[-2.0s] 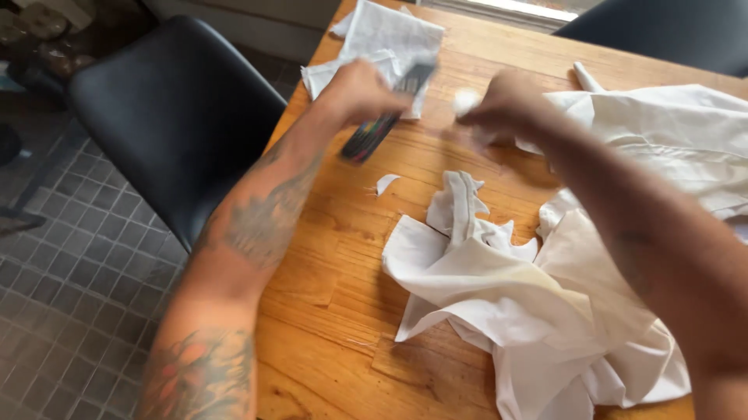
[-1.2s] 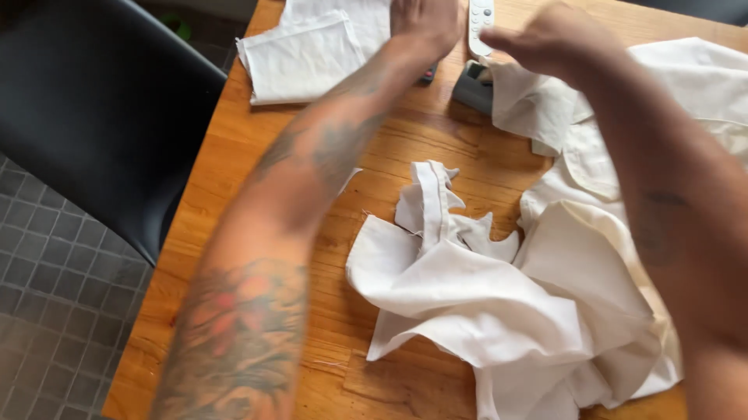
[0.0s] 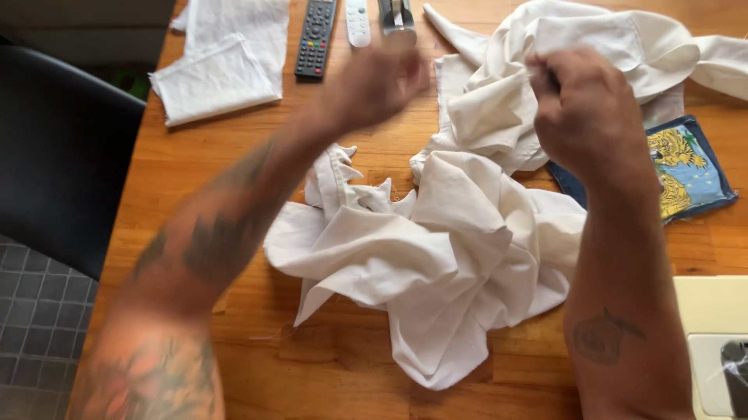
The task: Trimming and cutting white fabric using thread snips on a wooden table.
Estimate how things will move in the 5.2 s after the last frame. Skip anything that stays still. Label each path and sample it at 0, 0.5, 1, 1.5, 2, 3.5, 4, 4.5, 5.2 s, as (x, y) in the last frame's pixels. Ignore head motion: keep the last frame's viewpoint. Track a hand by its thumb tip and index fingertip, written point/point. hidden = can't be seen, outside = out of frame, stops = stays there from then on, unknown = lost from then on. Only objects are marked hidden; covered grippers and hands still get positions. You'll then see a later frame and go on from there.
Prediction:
large cut piece of white fabric: (438, 257) (450, 232) (395, 179) (395, 245) (396, 272) (380, 257) (247, 408) outside outside
dark blue thread snips: (545, 79) hidden hidden hidden (496, 369) hidden hidden hidden outside
left hand: (424, 74)/(410, 75) (388, 170)/(390, 165) (314, 128)/(256, 46) (247, 74)/(212, 119) (304, 366)/(297, 287) (148, 271)/(116, 263) (221, 363)/(127, 309) outside outside
right hand: (534, 66)/(531, 69) (586, 194)/(569, 191) outside/(734, 72) (667, 46)/(676, 95) (451, 385)/(471, 317) unknown

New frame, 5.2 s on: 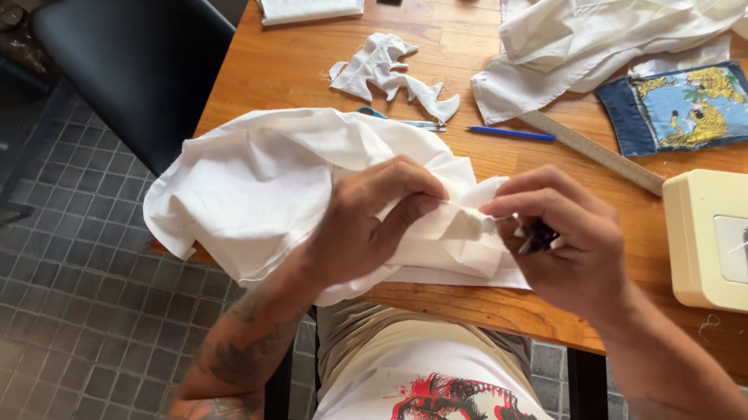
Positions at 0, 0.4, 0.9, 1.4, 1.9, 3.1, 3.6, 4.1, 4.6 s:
large cut piece of white fabric: (321, 192) (324, 188) (346, 183) (364, 176) (368, 182) (362, 192) stops
dark blue thread snips: (535, 237) (523, 226) (516, 234) (518, 261) (511, 321) (452, 290) (460, 311) (458, 299) (457, 295)
left hand: (433, 197)/(440, 198) (465, 258)/(457, 223) (448, 230)/(460, 229) (447, 229)/(457, 239) (469, 266)/(450, 254) (443, 253)/(429, 256) (447, 253)/(441, 250) stops
right hand: (500, 215)/(487, 212) (498, 212)/(489, 226) (487, 235)/(466, 229) (482, 251)/(477, 243) (479, 289)/(475, 274) (462, 300)/(453, 305) (455, 294)/(445, 316) (459, 282)/(449, 318) (458, 278)/(450, 315)

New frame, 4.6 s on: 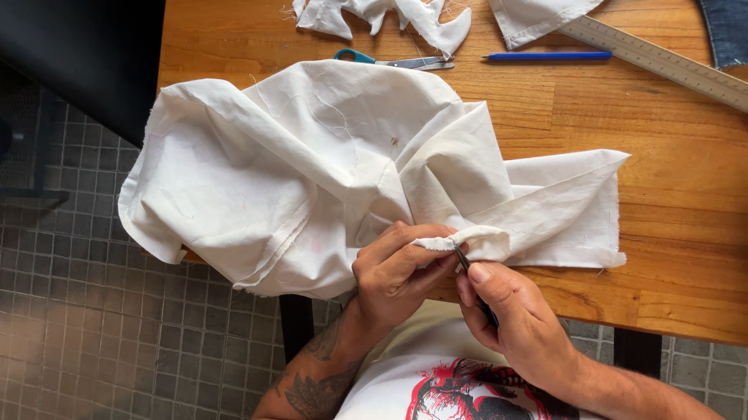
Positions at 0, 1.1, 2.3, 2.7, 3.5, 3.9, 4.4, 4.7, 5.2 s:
dark blue thread snips: (477, 286) (563, 249) (558, 236) (532, 251) (498, 281) (497, 278) (499, 265) (495, 272) (539, 239)
left hand: (456, 250)/(452, 244) (443, 244)/(446, 238) (475, 239)/(472, 239) (468, 231)/(465, 229) (475, 250)/(458, 254) (470, 251)/(458, 249) (468, 250)/(456, 248) (468, 250)/(457, 250) (481, 262)/(468, 260)
right hand: (477, 267)/(469, 308) (521, 234)/(520, 229) (496, 241)/(527, 248) (496, 238)/(512, 245) (502, 273)/(491, 305) (500, 268)/(495, 302) (500, 259)/(501, 292) (498, 264)/(495, 300) (492, 241)/(504, 248)

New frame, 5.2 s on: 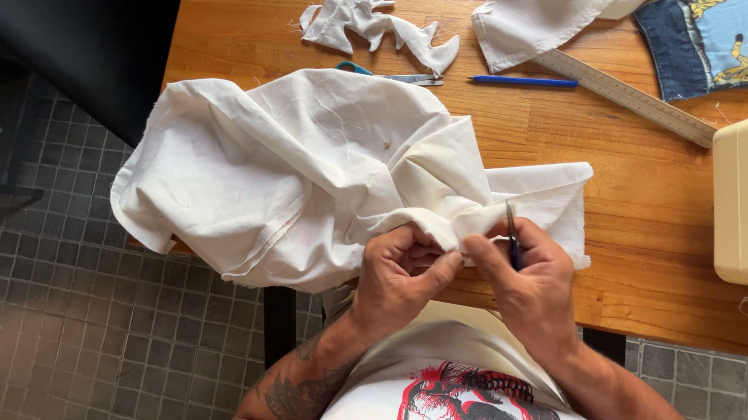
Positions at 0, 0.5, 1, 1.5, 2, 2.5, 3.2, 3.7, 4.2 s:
dark blue thread snips: (513, 238) (533, 233) (527, 255) (474, 269) (473, 266) (473, 266) (500, 246) (522, 229) (528, 223)
left hand: (461, 258)/(449, 256) (447, 233)/(454, 237) (445, 238)/(453, 221) (445, 243)/(444, 238) (449, 242)/(447, 239) (450, 250)/(434, 249) (440, 236)/(440, 225) (443, 237)/(446, 240) (462, 257)/(461, 231)
right hand: (471, 240)/(482, 247) (495, 229)/(506, 249) (532, 250)/(511, 287) (478, 253)/(468, 292) (477, 253)/(468, 289) (476, 253)/(468, 293) (494, 264)/(485, 286) (486, 228)/(497, 248) (500, 224)/(512, 253)

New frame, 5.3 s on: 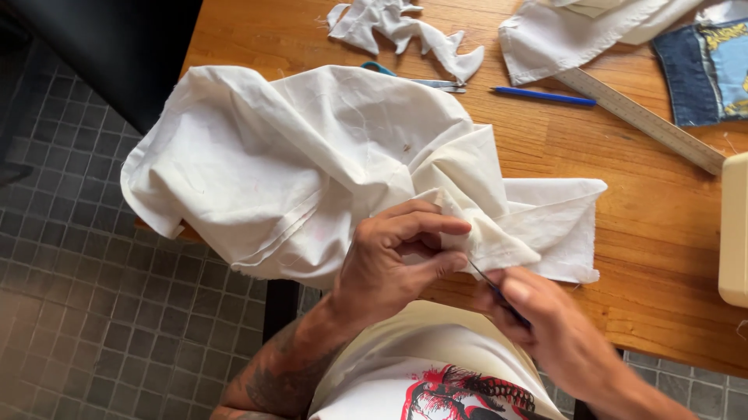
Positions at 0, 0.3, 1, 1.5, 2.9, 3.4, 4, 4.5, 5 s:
large cut piece of white fabric: (353, 175) (347, 173) (338, 170) (337, 170) (351, 173) (353, 172) (357, 168) stops
dark blue thread snips: (499, 294) (506, 282) (494, 274) (489, 270) (565, 245) (566, 246) (537, 248) (542, 277) (484, 263)
left hand: (467, 258)/(467, 227) (457, 287)/(481, 254) (455, 282)/(493, 261) (453, 290)/(490, 250) (464, 228)/(471, 216) (468, 249)/(454, 243) (463, 283)/(485, 250) (470, 255)/(457, 255) (462, 248)/(462, 200)
right hand: (507, 286)/(481, 298) (523, 287)/(514, 318) (494, 277)/(523, 310) (489, 270)/(524, 299) (530, 238)/(536, 239) (534, 236)/(547, 225) (507, 227)/(484, 220) (496, 275)/(510, 248) (487, 279)/(477, 293)

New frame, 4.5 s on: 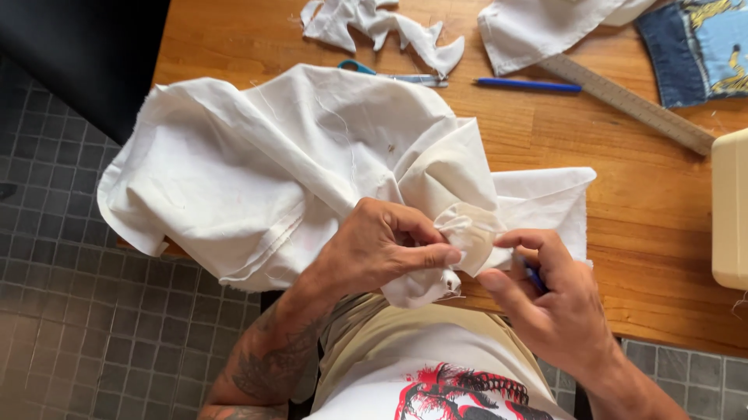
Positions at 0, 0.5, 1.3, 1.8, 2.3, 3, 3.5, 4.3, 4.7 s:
large cut piece of white fabric: (339, 175) (339, 172) (438, 69) (577, 75) (558, 123) (551, 139) (560, 136) (559, 140) (557, 142)
dark blue thread snips: (534, 275) (476, 262) (428, 124) (687, 72) (506, 249) (540, 243) (523, 290) (474, 291) (474, 286)
left hand: (460, 257)/(447, 258) (451, 250)/(448, 201) outside unknown
right hand: (488, 275)/(500, 246) (479, 279)/(470, 293) (429, 142)/(459, 137) (621, 31)/(590, 118) (457, 243)/(481, 211) (499, 234)/(500, 232) (529, 281)/(498, 293) (473, 264)/(472, 299) (477, 259)/(472, 298)

